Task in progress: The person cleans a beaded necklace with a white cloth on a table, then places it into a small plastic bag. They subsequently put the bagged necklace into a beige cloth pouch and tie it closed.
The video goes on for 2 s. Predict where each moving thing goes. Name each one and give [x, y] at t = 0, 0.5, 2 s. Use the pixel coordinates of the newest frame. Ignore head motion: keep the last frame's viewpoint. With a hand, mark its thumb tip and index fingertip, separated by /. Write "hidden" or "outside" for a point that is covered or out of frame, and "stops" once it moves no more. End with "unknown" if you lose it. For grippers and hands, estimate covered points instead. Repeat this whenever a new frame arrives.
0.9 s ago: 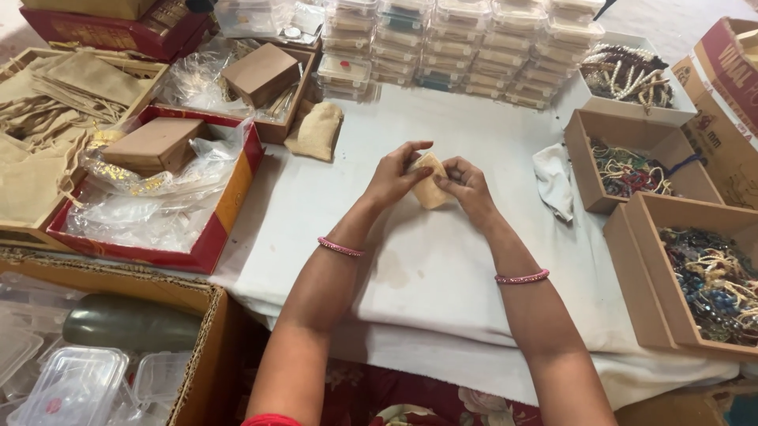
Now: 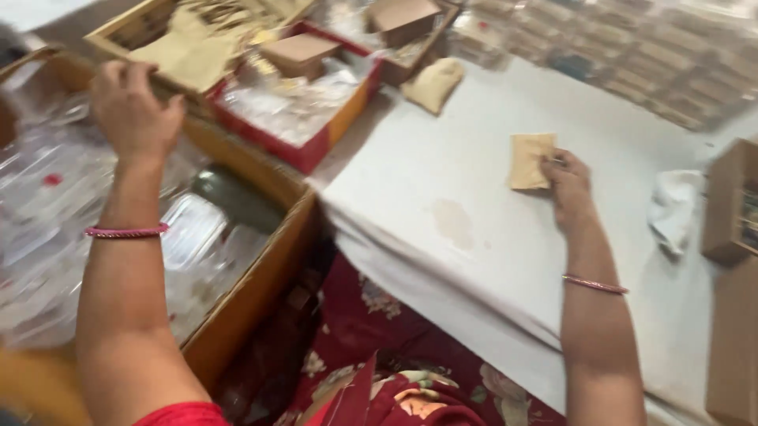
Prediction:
beige cloth pouch: [531, 161] [525, 158] [514, 155]
clear plastic box with rounded lid: [191, 231] [187, 225] [213, 251]
left hand: [180, 100]/[152, 77] [179, 223]/[154, 210] [90, 236]/[39, 209]
right hand: [542, 162]/[540, 151] [535, 155]/[535, 148] [525, 152]/[527, 145]

